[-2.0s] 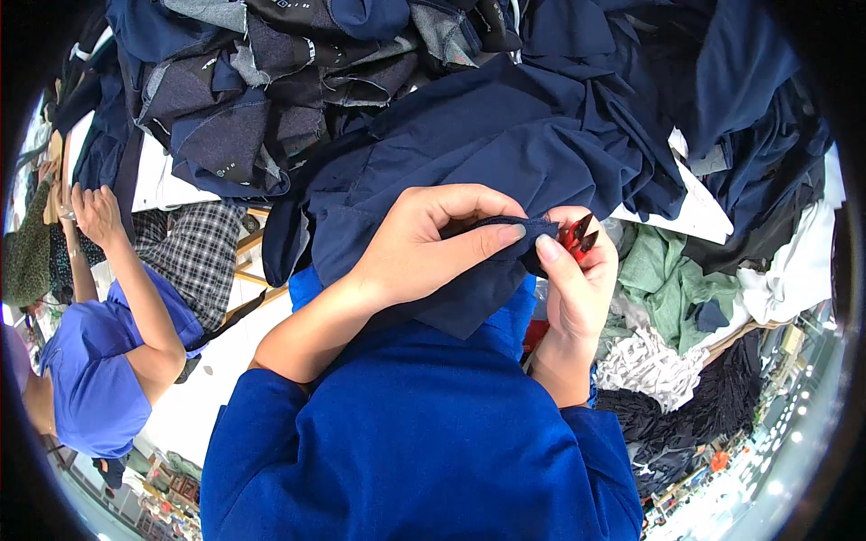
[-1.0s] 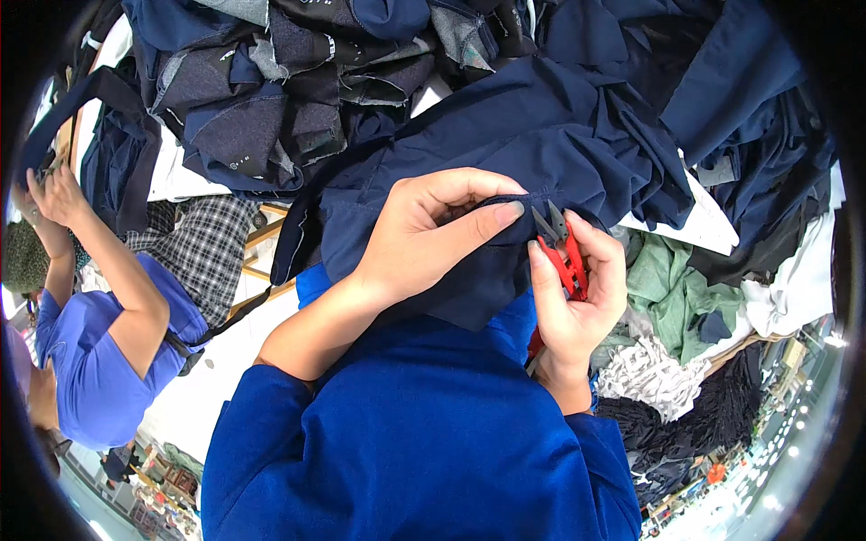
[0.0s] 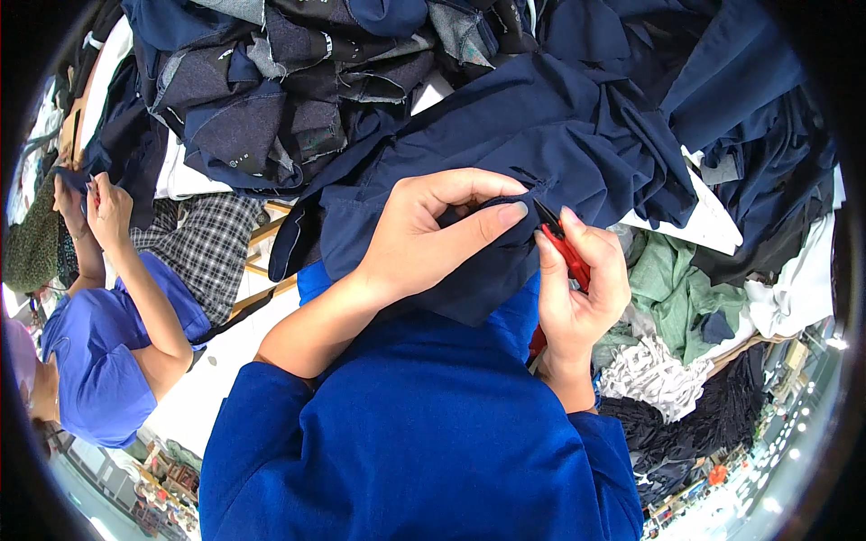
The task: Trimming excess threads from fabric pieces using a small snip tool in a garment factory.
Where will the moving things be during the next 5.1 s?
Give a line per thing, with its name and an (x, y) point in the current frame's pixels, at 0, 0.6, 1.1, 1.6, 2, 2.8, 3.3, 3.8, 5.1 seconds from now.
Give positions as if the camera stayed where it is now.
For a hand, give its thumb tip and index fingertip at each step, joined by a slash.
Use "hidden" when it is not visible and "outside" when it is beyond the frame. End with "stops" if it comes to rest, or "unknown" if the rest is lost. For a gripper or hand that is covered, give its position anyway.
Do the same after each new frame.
red thread snips: (562, 246) (561, 250) (561, 251) (591, 226) (574, 212) (562, 255) (566, 250) (564, 255) (562, 257)
left hand: (509, 216)/(519, 193) (498, 219)/(511, 197) (504, 230)/(515, 210) (520, 253)/(529, 236) (523, 243)/(531, 227) (505, 217)/(522, 197) (509, 222)/(527, 206) (505, 212)/(523, 196) (493, 223)/(517, 220)
right hand: (546, 236)/(564, 218) (542, 242)/(567, 217) (542, 244)/(565, 222) (551, 231)/(553, 221) (549, 219)/(566, 182) (533, 250)/(567, 207) (535, 247)/(573, 206) (535, 252)/(569, 209) (534, 254)/(567, 208)

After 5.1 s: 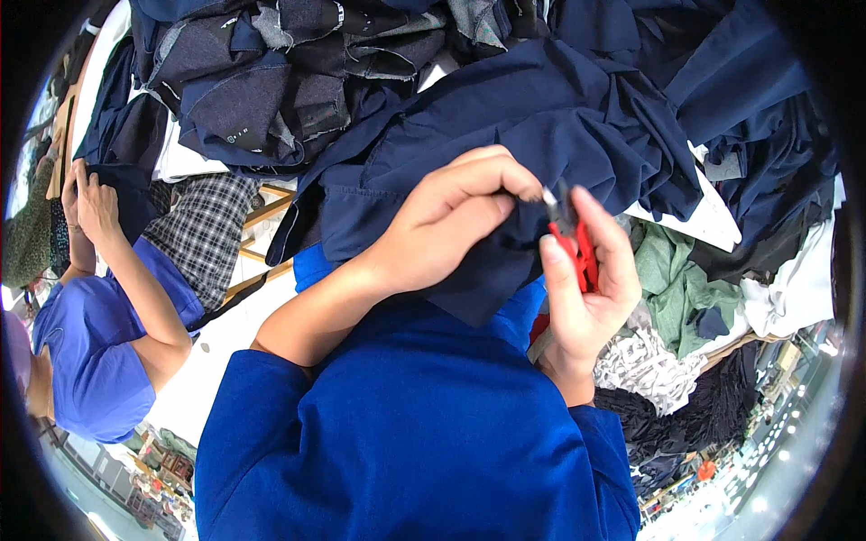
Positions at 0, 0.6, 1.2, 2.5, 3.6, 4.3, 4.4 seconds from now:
left hand: (505, 206)/(530, 203) (508, 194)/(535, 194) (511, 202)/(538, 197) (511, 199)/(537, 196) (504, 204)/(536, 206) (486, 195)/(512, 197) (484, 193)/(510, 196)
right hand: (545, 240)/(581, 193) (547, 254)/(578, 208) (541, 244)/(578, 202) (533, 239)/(567, 195) (540, 253)/(570, 210) (556, 246)/(582, 200) (548, 249)/(576, 204)

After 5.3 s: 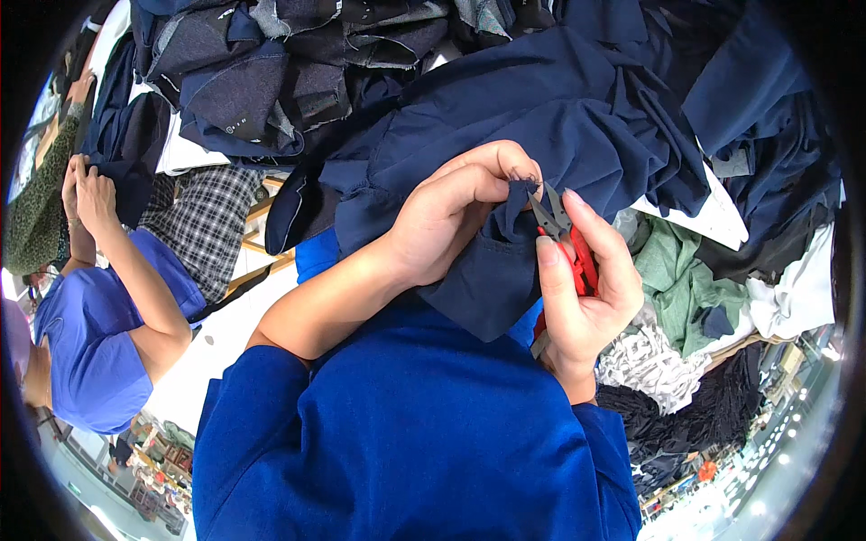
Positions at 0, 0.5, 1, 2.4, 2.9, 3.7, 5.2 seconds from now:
red thread snips: (566, 243) (568, 232) (576, 235) (604, 235) (588, 240) (563, 217) (637, 203)
navy fabric garment: (501, 124) (506, 127) (510, 129) (511, 121) (543, 120) (524, 115) (534, 142)
left hand: (496, 193)/(524, 194) (505, 196)/(536, 195) (493, 197)/(522, 195) (512, 214)/(532, 190) (515, 185)/(513, 122) (513, 177)/(528, 134) (499, 162)/(499, 119)
right hand: (538, 243)/(573, 197) (540, 230)/(575, 188) (552, 235)/(581, 189) (550, 215)/(572, 208) (566, 262)/(594, 210) (550, 234)/(562, 199) (602, 200)/(602, 155)

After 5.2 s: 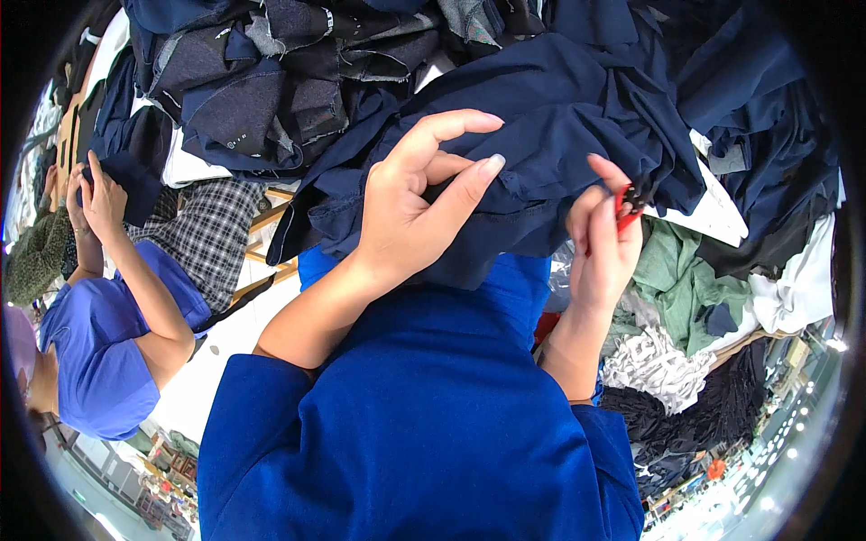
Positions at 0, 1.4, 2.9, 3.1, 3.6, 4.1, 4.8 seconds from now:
red thread snips: (628, 204) (649, 213) hidden hidden outside (654, 98) (651, 169)
navy garment with denim panels: hidden hidden outside outside outside (614, 15) (579, 113)
left hand: (489, 170)/(487, 128) (451, 229)/(456, 112) (111, 178)/(117, 153) (108, 182)/(117, 158) (94, 192)/(101, 160) (242, 211)/(271, 187) (483, 133)/(503, 148)
right hand: (593, 202)/(593, 158) (644, 186)/(652, 185) unknown

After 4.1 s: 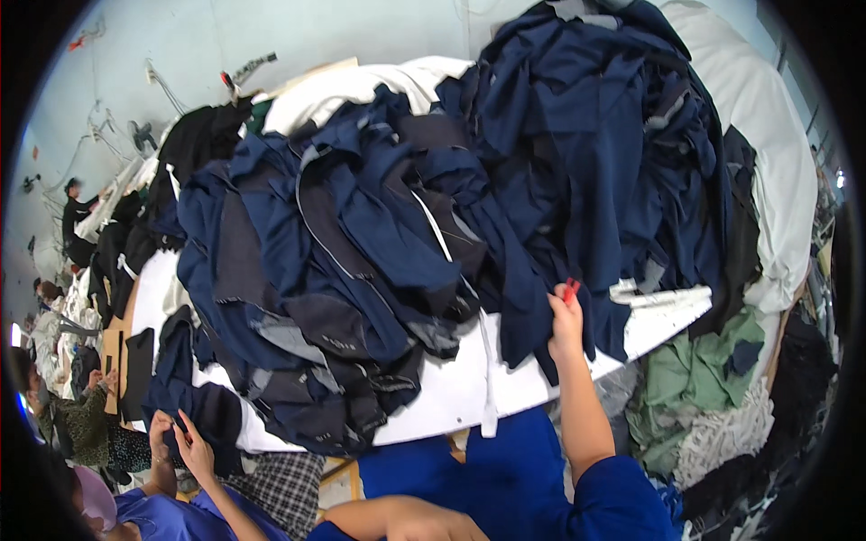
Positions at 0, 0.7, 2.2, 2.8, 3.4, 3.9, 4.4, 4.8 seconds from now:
red thread snips: (570, 291) (578, 355) (557, 374) (516, 397) (524, 365) (555, 351) (584, 336) (681, 175)
navy garment with denim panels: (514, 264) (505, 375) (464, 388) (466, 403) (482, 376) (589, 266) (519, 357) (443, 454)
left hand: (334, 474)/(351, 460) (465, 399)/(481, 401) (433, 397)/(473, 384) (465, 451)/(479, 434) (501, 475)/(486, 476) (504, 414)/(484, 360) (502, 455)/(511, 426) (311, 423)/(362, 397)
right hand: (549, 298)/(556, 297) (566, 349)/(570, 355) (545, 371)/(530, 381) (507, 397)/(493, 407) (519, 373)/(513, 355) (709, 383)/(733, 377) (575, 339)/(563, 343) (521, 512)/(469, 471)

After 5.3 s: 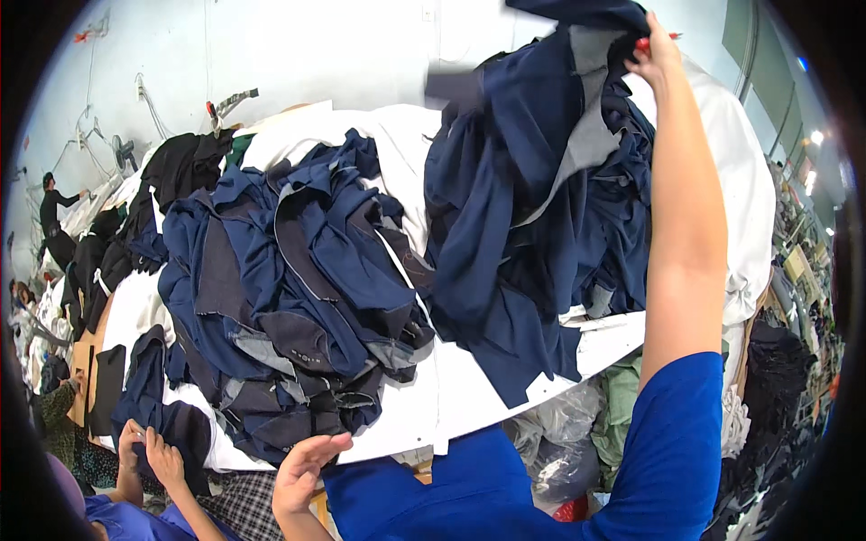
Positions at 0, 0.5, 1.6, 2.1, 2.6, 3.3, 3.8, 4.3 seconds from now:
red thread snips: (645, 43) (550, 133) (550, 290) (412, 297) (558, 391) (477, 365) (465, 474) (484, 368)
navy garment with denim panels: (521, 156) (508, 187) (500, 217) (504, 239) stops
navy garment with denim panels: (355, 257) (355, 257) (355, 257) (349, 256) (420, 350) (414, 408) (405, 458) (430, 470)
left hand: (312, 476)/(328, 438) (345, 464)/(357, 435) unknown
right hand: (646, 13)/(637, 33) (525, 148)/(561, 127) (523, 277)/(560, 269) (388, 308)/(413, 288) (540, 431)/(542, 410) (448, 384)/(457, 363) (453, 488)/(451, 477) (457, 370)/(464, 357)

